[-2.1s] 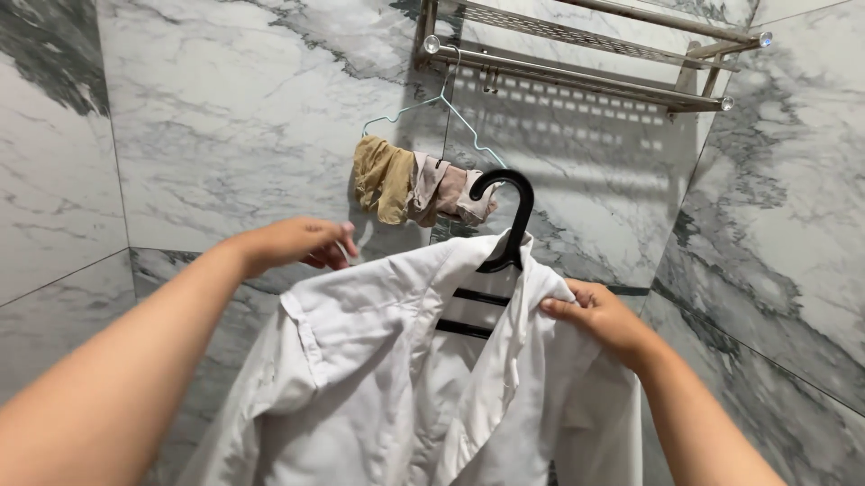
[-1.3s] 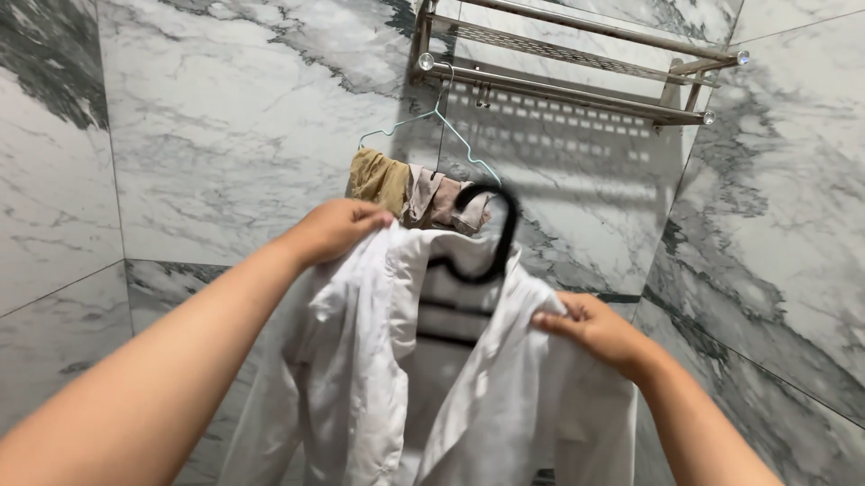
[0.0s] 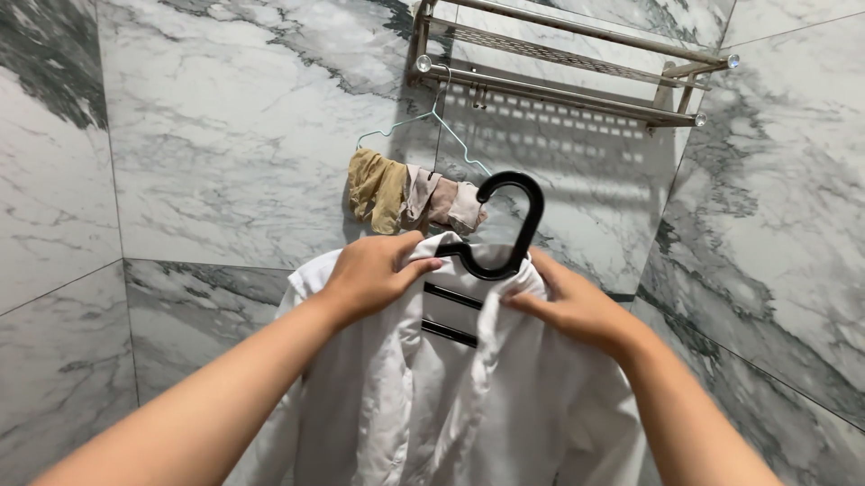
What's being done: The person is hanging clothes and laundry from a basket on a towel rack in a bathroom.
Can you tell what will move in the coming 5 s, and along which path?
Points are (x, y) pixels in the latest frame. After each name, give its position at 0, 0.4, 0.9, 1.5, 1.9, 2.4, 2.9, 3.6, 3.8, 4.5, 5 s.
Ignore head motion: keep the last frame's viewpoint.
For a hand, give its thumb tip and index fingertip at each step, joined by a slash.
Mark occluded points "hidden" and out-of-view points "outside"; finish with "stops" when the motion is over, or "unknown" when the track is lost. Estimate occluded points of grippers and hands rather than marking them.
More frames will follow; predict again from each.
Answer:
white button-up shirt: (439, 385) (444, 371) (444, 367) (444, 366) (437, 365) (459, 372) (460, 378) (466, 392) (461, 389) (466, 380) (471, 388)
black plastic hanger: (489, 270) (493, 255) (494, 246) (493, 246) (500, 243) (499, 249) (497, 257) (472, 285) (474, 282) (479, 281) (482, 279)
left hand: (436, 262)/(418, 252) (429, 371)/(424, 336) (404, 336)/(395, 293) (404, 337)/(380, 297) (383, 335)/(382, 310) (448, 328)/(452, 315) (464, 306)/(459, 296) (455, 312)/(454, 297) (462, 306)/(465, 301) (468, 326)/(451, 298) (475, 324)/(462, 306)
right hand: (512, 299)/(508, 259) (521, 282)/(509, 264) (514, 273)/(505, 257) (513, 270)/(503, 254) (519, 267)/(513, 253) (515, 270)/(510, 260) (524, 293)/(492, 256) (478, 318)/(484, 307) (478, 313)/(481, 302) (479, 314)/(481, 307) (486, 312)/(485, 313)

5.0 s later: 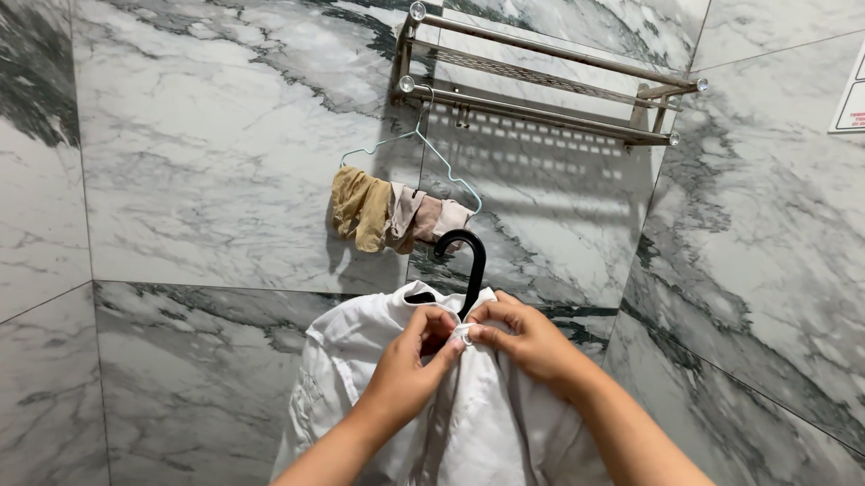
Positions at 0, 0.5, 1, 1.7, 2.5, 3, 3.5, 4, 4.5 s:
white button-up shirt: (459, 412) (462, 412) (465, 412) (480, 418) (456, 424) (451, 402) (464, 376) (476, 370) (542, 361)
black plastic hanger: (469, 301) (471, 298) (473, 299) (455, 324) (458, 316) (464, 292) (481, 253) (511, 220) (550, 204)
left hand: (463, 347)/(449, 328) (463, 343)/(442, 319) (467, 348)/(446, 329) (460, 334)/(452, 307) (453, 251)/(456, 251) (460, 223)/(459, 214) (431, 251)/(419, 244) (457, 221)/(442, 207) (420, 246)/(423, 217)
right hand: (473, 335)/(472, 335) (471, 329)/(472, 335) (475, 324)/(477, 331) (494, 322)/(481, 312) (491, 359)/(494, 292) (519, 337)/(521, 307) (564, 314)/(560, 282) (584, 267)/(583, 253) (620, 235)/(627, 212)

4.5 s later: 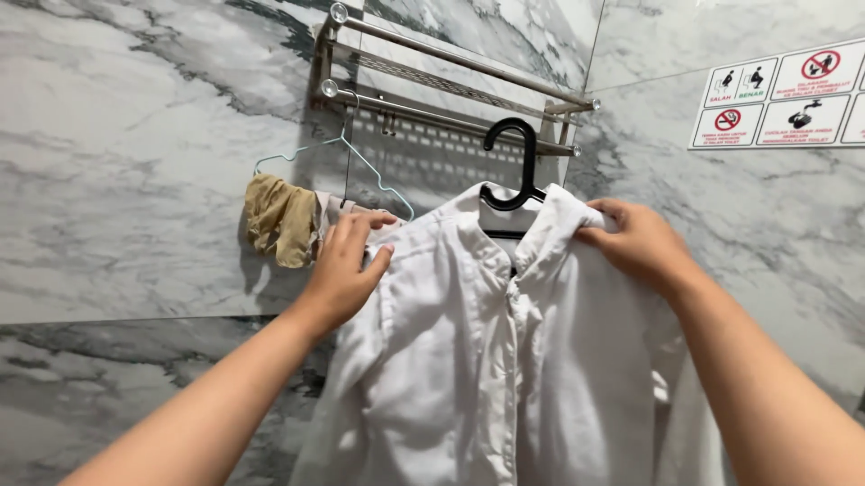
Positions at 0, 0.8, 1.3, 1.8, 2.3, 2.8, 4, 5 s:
white button-up shirt: (514, 358) (541, 327) (557, 316) (479, 280) (438, 240) (397, 234) (372, 277) (351, 335)
black plastic hanger: (511, 204) (534, 170) (535, 169) (478, 151) (429, 150) (382, 136) (376, 141) (374, 144)
light blue wire hanger with socks: (327, 213) (326, 203) (320, 205) (305, 214) (316, 201) (316, 197) (311, 191) (321, 201)
left hand: (389, 251)/(390, 220) (357, 255)/(367, 231) (405, 234)/(420, 204) (392, 229)/(397, 216) (385, 230)/(385, 215) (389, 229)/(390, 214) (393, 220)/(383, 190) (415, 229)/(413, 192)
right hand: (579, 231)/(581, 210) (612, 201)/(620, 183) (619, 193)/(626, 176) (531, 181)/(542, 160) (470, 175)/(476, 158) (416, 162)/(421, 148) (418, 188)/(417, 178) (439, 199)/(454, 169)

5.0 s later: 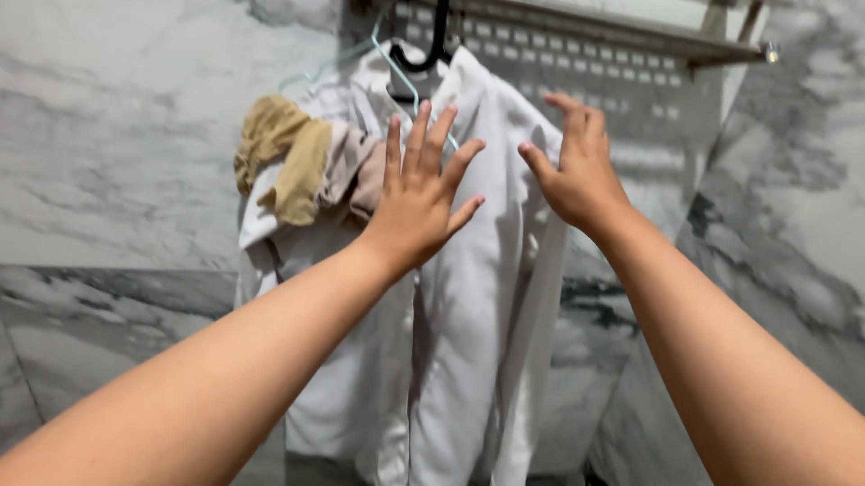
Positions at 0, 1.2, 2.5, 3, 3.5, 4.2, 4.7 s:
light blue wire hanger with socks: (341, 155) hidden hidden hidden hidden (371, 173) (371, 173)
pale yellow shirt: hidden outside outside outside outside outside (549, 463)
left hand: (481, 199)/(479, 142) outside outside outside outside (487, 416)/(501, 397) (518, 341)/(534, 322)
right hand: (521, 153)/(548, 105) outside outside outside outside (550, 385)/(537, 376) (586, 341)/(577, 324)

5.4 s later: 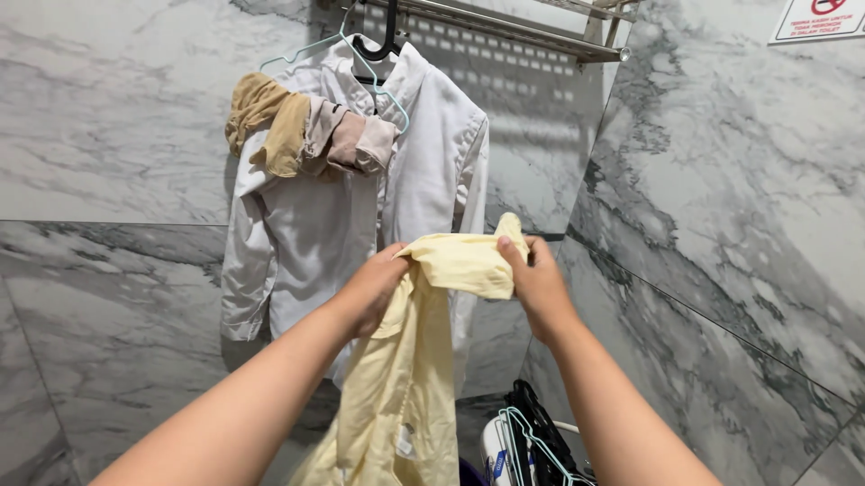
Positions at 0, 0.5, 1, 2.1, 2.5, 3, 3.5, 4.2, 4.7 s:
pale yellow shirt: (412, 351) (417, 383) (426, 387) (413, 391) (412, 355) (399, 352) (398, 351) (413, 438) (449, 445)
left hand: (413, 259)/(428, 254) (414, 255)/(425, 236) (403, 285)/(373, 263) (440, 249)/(431, 255) (380, 222)/(376, 220) (348, 225)/(338, 222) (369, 221)/(350, 225) (421, 347)/(427, 316) (430, 343)/(432, 341)
right hand: (502, 243)/(501, 248) (441, 338)/(439, 334) (457, 327)/(441, 326) (449, 349)/(455, 324) (489, 277)/(498, 269) (480, 263)/(486, 256) (485, 267)/(491, 263) (464, 323)/(467, 315) (485, 393)/(485, 384)

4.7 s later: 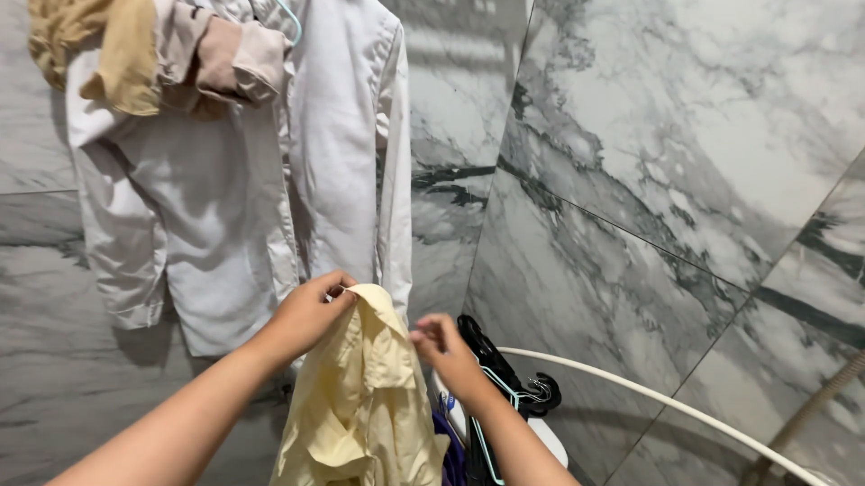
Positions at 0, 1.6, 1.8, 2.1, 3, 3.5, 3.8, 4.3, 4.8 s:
pale yellow shirt: (358, 398) hidden (437, 381) stops
bunch of black and light blue hangers: (497, 385) (497, 385) (497, 385) (497, 385) (486, 376) (480, 373) (478, 373) stops
right hand: (418, 339)/(420, 330) (494, 416)/(515, 407) (497, 413)/(518, 407) (497, 409)/(518, 394) (502, 394)/(515, 392) (492, 403)/(508, 396) (490, 402)/(502, 402) (496, 402)/(494, 401) (486, 411)/(502, 396)

